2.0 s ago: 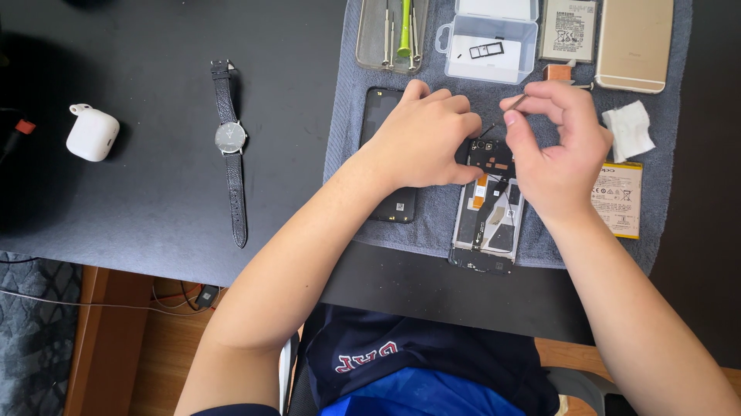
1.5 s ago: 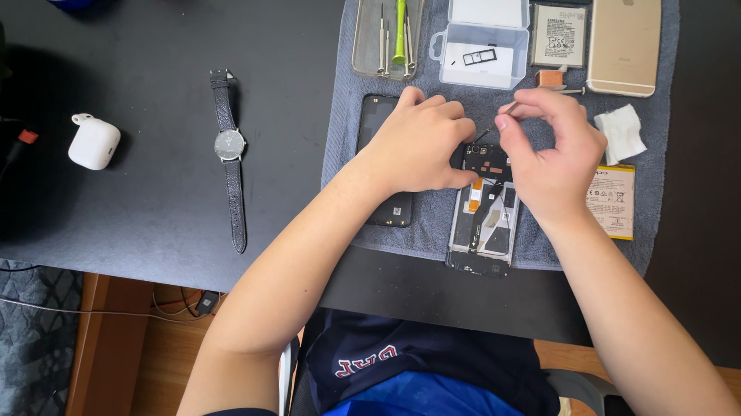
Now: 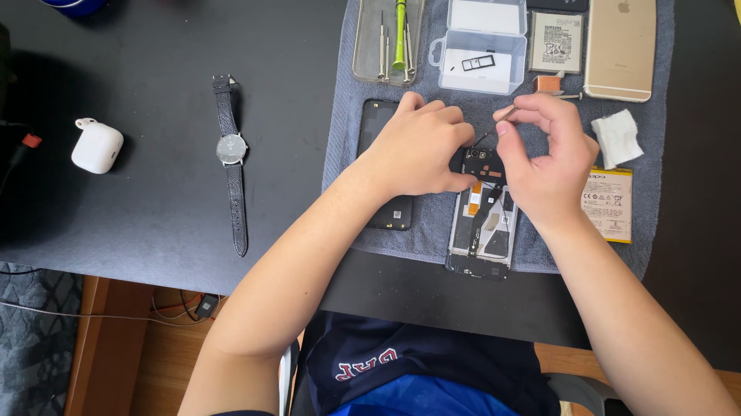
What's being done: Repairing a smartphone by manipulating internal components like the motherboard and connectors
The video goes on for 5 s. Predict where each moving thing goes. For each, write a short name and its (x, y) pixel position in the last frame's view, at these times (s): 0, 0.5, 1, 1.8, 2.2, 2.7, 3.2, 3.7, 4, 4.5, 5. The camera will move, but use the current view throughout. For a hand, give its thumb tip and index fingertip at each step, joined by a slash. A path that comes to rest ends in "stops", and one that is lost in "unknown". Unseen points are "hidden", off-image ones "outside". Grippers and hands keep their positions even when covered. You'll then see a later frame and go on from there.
small silver screwdriver: (498, 125) (499, 124) (499, 124) (522, 120) (519, 125) (506, 122) stops
left hand: (470, 181)/(464, 149) (470, 180)/(463, 150) (470, 182)/(463, 150) (476, 183)/(463, 150) (474, 180)/(462, 150) (475, 183)/(464, 148) (473, 183)/(465, 147) (470, 134)/(475, 136) (472, 139)/(477, 143) (468, 143)/(480, 146) (468, 143)/(471, 150)
right hand: (501, 119)/(516, 102) (500, 119)/(518, 101) (499, 119)/(521, 105) (535, 128)/(531, 124) (526, 136)/(520, 122) (495, 192)/(494, 150) (495, 187)/(496, 155) (495, 186)/(496, 149) stops

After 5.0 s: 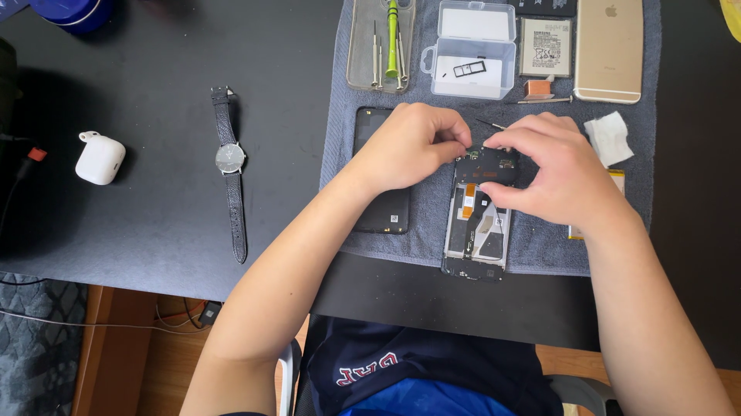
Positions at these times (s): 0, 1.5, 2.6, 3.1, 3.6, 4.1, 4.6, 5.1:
black motherboard cover plate: (485, 165) (489, 163) (500, 141) (502, 140) (504, 138) (503, 139) (498, 142) (495, 141)
left hand: (460, 147)/(464, 154) (446, 39)/(461, 42) (462, 149)/(474, 117) (462, 147)/(473, 140) (468, 151)/(476, 145) (464, 153)/(468, 148) (450, 125)/(454, 115) (440, 54)/(462, 41)
right hand: (486, 190)/(488, 149) (488, 184)/(490, 146) (492, 153)/(507, 120) (489, 153)/(509, 119) (492, 154)/(513, 119) (496, 156)/(509, 121) (492, 158)/(508, 123) (491, 163)/(504, 128)

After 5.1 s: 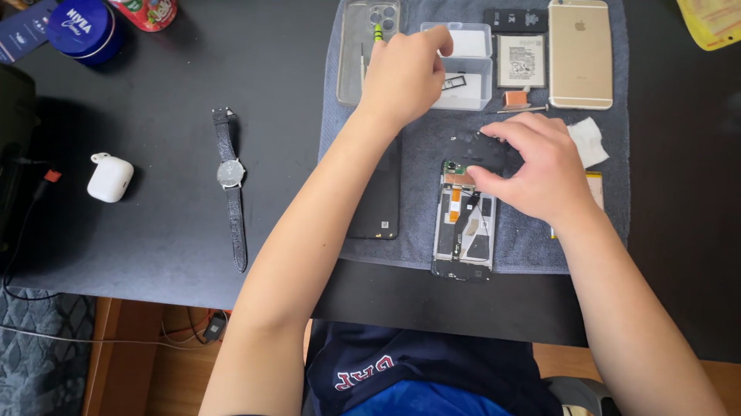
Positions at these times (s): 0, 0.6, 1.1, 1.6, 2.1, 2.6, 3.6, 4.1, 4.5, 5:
black motherboard cover plate: (477, 148) (471, 156) (467, 164) (467, 165) (466, 167) (466, 173) (470, 168) (477, 140) (490, 78) (449, 79)
left hand: (423, 69)/(443, 57) (451, 123)/(462, 113) (456, 141)/(468, 136) (462, 145)/(467, 140) (457, 143)/(462, 143) (449, 151)/(446, 155) (429, 64)/(438, 63) (410, 107)/(415, 106) (415, 129)/(410, 133) (420, 134)/(413, 137)
right hand: (475, 168)/(484, 135) (469, 168)/(477, 136) (469, 173)/(471, 144) (467, 173)/(472, 147) (465, 174)/(469, 148) (460, 179)/(464, 151) (464, 183)/(470, 153) (476, 160)/(482, 129) (492, 98)/(500, 69) (454, 97)/(457, 75)

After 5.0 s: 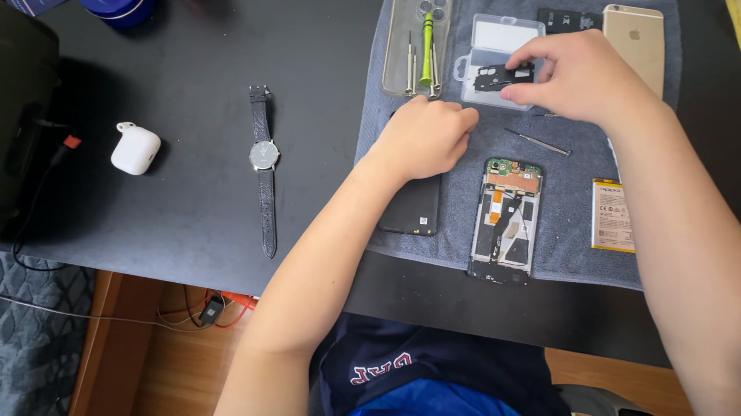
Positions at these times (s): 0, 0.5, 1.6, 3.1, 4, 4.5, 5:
left hand: (463, 132)/(454, 135) (476, 150)/(466, 146) (488, 186)/(497, 190) (492, 200)/(514, 181) (492, 194)/(502, 181) (488, 195)/(500, 182) (506, 200)/(519, 190)
right hand: (504, 97)/(508, 75) (548, 134)/(546, 115) (538, 191)/(537, 181) stops

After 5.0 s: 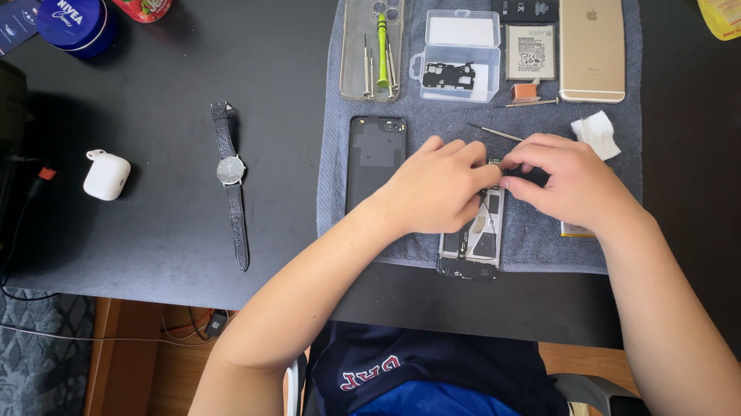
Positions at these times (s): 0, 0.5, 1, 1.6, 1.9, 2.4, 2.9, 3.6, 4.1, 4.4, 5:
left hand: (473, 194)/(485, 183) (469, 190)/(492, 182) (472, 192)/(493, 183) (479, 196)/(493, 174) (479, 206)/(491, 174) (468, 197)/(484, 191) (438, 164)/(448, 150) (455, 160)/(443, 162) (443, 160)/(435, 172) (446, 157)/(433, 173) (452, 156)/(434, 171)

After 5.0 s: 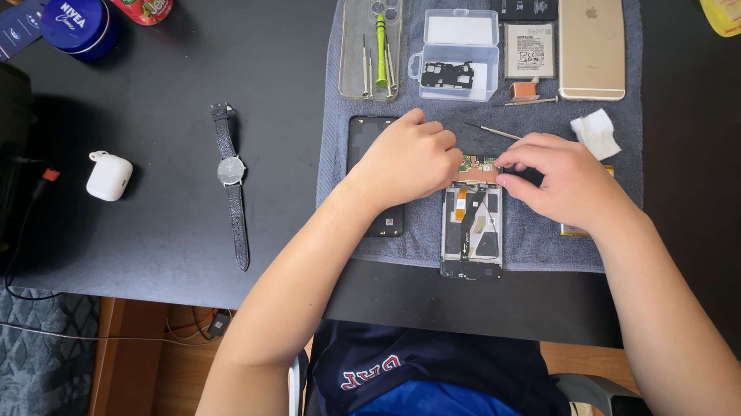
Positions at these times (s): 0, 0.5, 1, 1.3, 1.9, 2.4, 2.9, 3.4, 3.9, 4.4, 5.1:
left hand: (451, 156)/(432, 171) (442, 154)/(430, 173) (459, 146)/(438, 161) (420, 109)/(412, 132) (409, 126)/(413, 134) (499, 173)/(457, 166) (496, 174)/(454, 166) (496, 164)/(456, 169) (501, 166)/(460, 167) (437, 120)/(437, 126) (402, 107)/(399, 124)

